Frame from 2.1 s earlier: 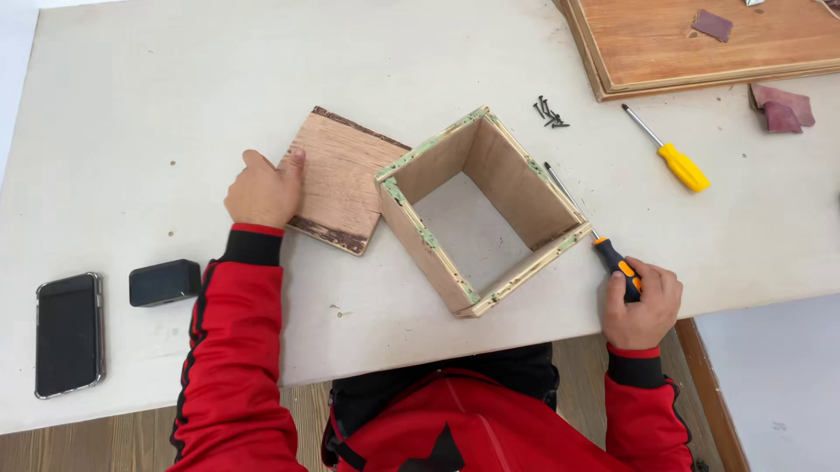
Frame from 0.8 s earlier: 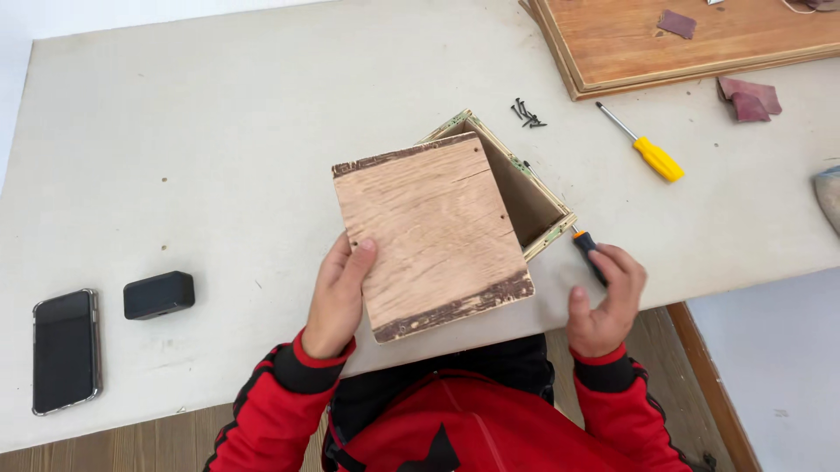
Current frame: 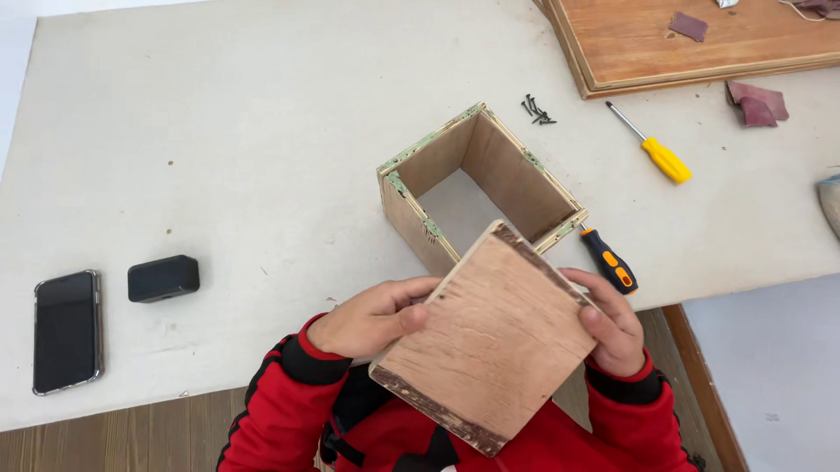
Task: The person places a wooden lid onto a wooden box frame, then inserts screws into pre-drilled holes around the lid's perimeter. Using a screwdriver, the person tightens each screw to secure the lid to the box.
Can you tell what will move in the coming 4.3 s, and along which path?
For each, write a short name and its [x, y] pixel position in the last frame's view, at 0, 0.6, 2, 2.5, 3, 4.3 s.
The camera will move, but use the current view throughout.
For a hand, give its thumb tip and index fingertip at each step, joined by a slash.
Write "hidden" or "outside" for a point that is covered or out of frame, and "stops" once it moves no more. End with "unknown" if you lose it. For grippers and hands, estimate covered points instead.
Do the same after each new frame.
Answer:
plywood lid with dark edges: [486, 337] [540, 190] [483, 191] [480, 193] [483, 193] [407, 212]
wooden box frame: [478, 197] [478, 197] [478, 197] [429, 253] [432, 249] [414, 302]
left hand: [434, 311]/[470, 289] [476, 299]/[447, 204] [389, 175]/[396, 144] [386, 172]/[394, 149] [383, 168]/[394, 149] [316, 153]/[340, 144]
right hand: [580, 311]/[560, 267] [612, 268]/[620, 233] [503, 289]/[601, 214] [519, 280]/[602, 201] [551, 248]/[599, 198] [490, 280]/[503, 260]

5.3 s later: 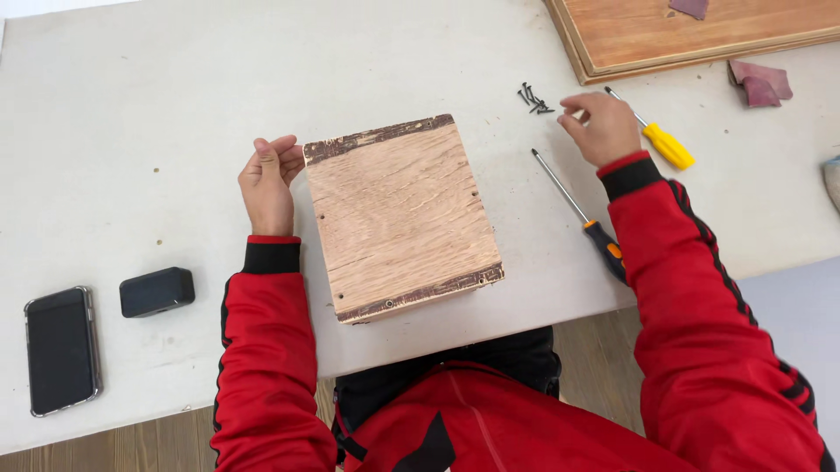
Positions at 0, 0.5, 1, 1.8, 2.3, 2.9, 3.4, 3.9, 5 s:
black screw: [546, 111] [549, 114] [567, 173] [501, 264] [479, 274] [477, 270] [479, 267] [487, 269] [487, 269]
black screw: hidden hidden hidden [534, 109] [534, 109] [534, 109] [534, 109] [534, 109] [451, 189]
left hand: [257, 141]/[293, 139] [256, 140]/[298, 141] [228, 142]/[271, 135] [457, 294]/[460, 268] [448, 292]/[461, 271] [446, 294]/[461, 270] [445, 294]/[461, 268] [447, 291]/[457, 270] [405, 315]/[374, 297]
right hand: [560, 117]/[563, 104] [564, 113]/[566, 117] [576, 181]/[564, 149] [510, 258]/[521, 241] [485, 271]/[488, 269] [482, 285]/[478, 275] [489, 290]/[480, 269] [563, 138]/[565, 125] [469, 171]/[460, 166]

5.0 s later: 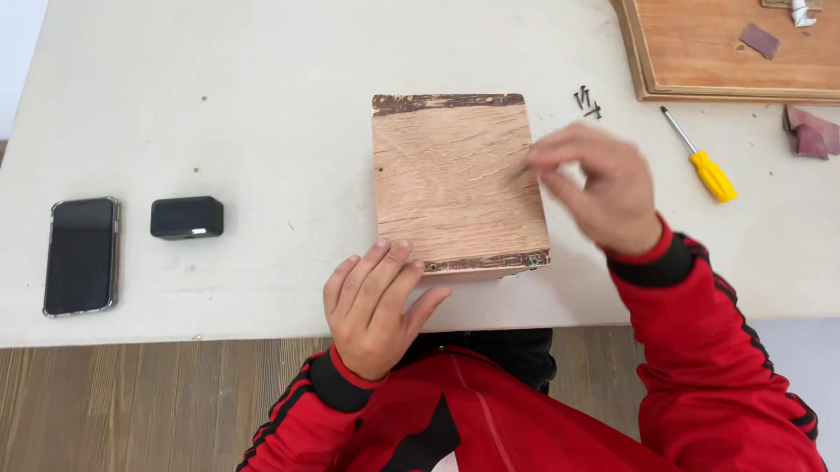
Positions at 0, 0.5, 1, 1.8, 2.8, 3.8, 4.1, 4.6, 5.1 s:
black screw: [520, 172] [430, 266] [423, 269] [436, 264] stops
black screw: [592, 111] [592, 111] [592, 111] [592, 111] [610, 106] [380, 247] [380, 249] [380, 252] [389, 252]
left hand: [449, 288]/[425, 263] [427, 275]/[417, 269] [425, 276]/[417, 271] [425, 276]/[414, 271] [407, 277]/[376, 248] stops
right hand: [539, 157]/[534, 150] [439, 262]/[444, 270] [434, 267]/[441, 275] [515, 279]/[516, 211] [610, 113]/[612, 116] [382, 234]/[367, 236] [381, 247]/[372, 246] [395, 255]/[390, 260] [423, 243]/[393, 266]

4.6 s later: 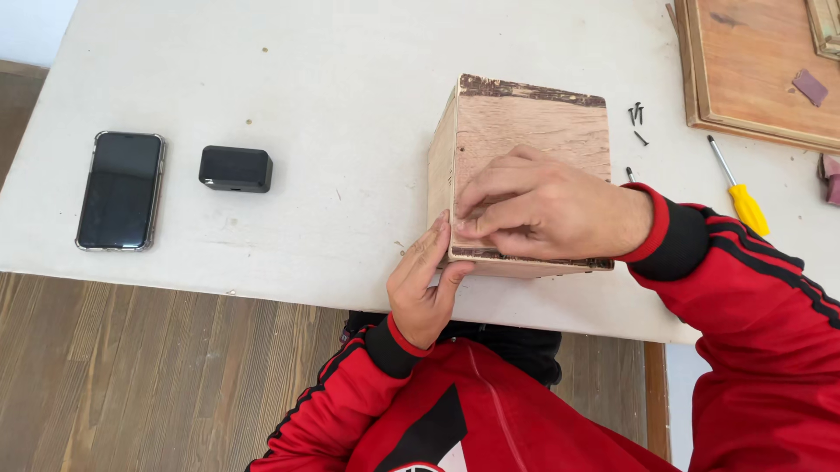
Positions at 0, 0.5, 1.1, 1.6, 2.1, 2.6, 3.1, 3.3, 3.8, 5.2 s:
black screw: [640, 138] [640, 138] [640, 138] [640, 138] [642, 134] [617, 173] [615, 176] stops
right hand: [479, 232]/[473, 236] [504, 224]/[469, 243] [520, 223]/[476, 232] [690, 125]/[678, 105] [649, 140]/[645, 142] [637, 165]/[626, 165] [633, 166]/[623, 171] [634, 167]/[623, 172] [612, 180]/[611, 173] [687, 109]/[688, 104]

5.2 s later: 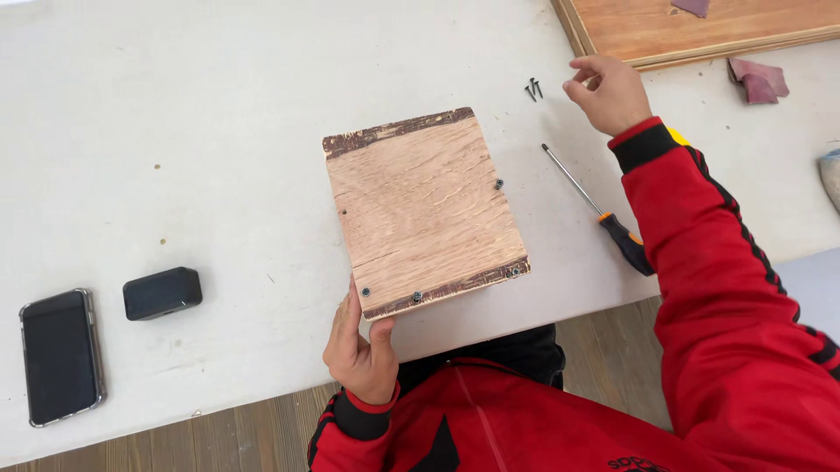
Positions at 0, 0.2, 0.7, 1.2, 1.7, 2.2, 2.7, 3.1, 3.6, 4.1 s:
black screw: [533, 85] [533, 85] [544, 87] [388, 158] [330, 223] [336, 222] [343, 217] [347, 209] stops
black screw: [538, 89] [538, 89] [538, 89] [538, 89] [538, 89] [538, 89] [538, 89] [533, 93] [529, 97] [484, 49]
right hand: [566, 80]/[566, 73] [555, 81]/[558, 66] [551, 89]/[540, 91] [399, 129]/[393, 117] [342, 211]/[346, 211] [346, 220]/[340, 220] [370, 209]/[345, 222] [426, 166]/[384, 143] [531, 102]/[528, 87] [493, 53]/[496, 49]

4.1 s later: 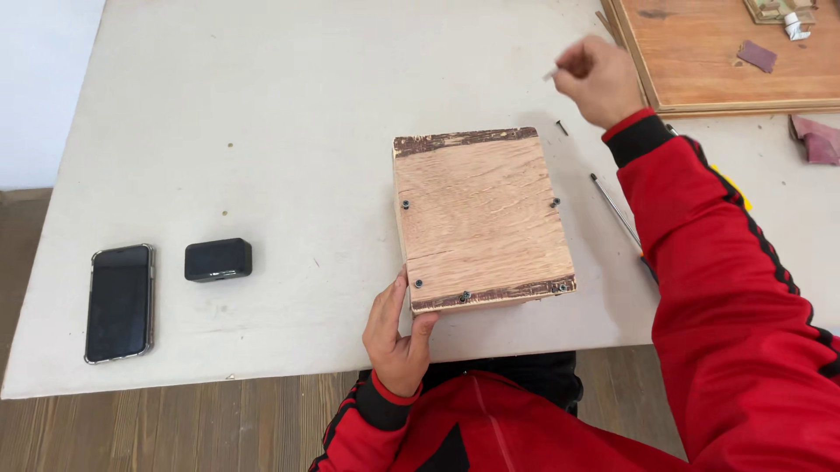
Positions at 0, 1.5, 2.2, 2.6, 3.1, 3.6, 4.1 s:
black screw: [550, 75] [419, 139] stops
black screw: [562, 127] hidden [561, 125] [549, 76] [519, 123] stops
right hand: [557, 80]/[561, 76] [457, 131]/[428, 141] [566, 129]/[555, 121] [555, 78]/[557, 66] [526, 120]/[515, 116] [526, 133]/[512, 124] [518, 127]/[512, 124]

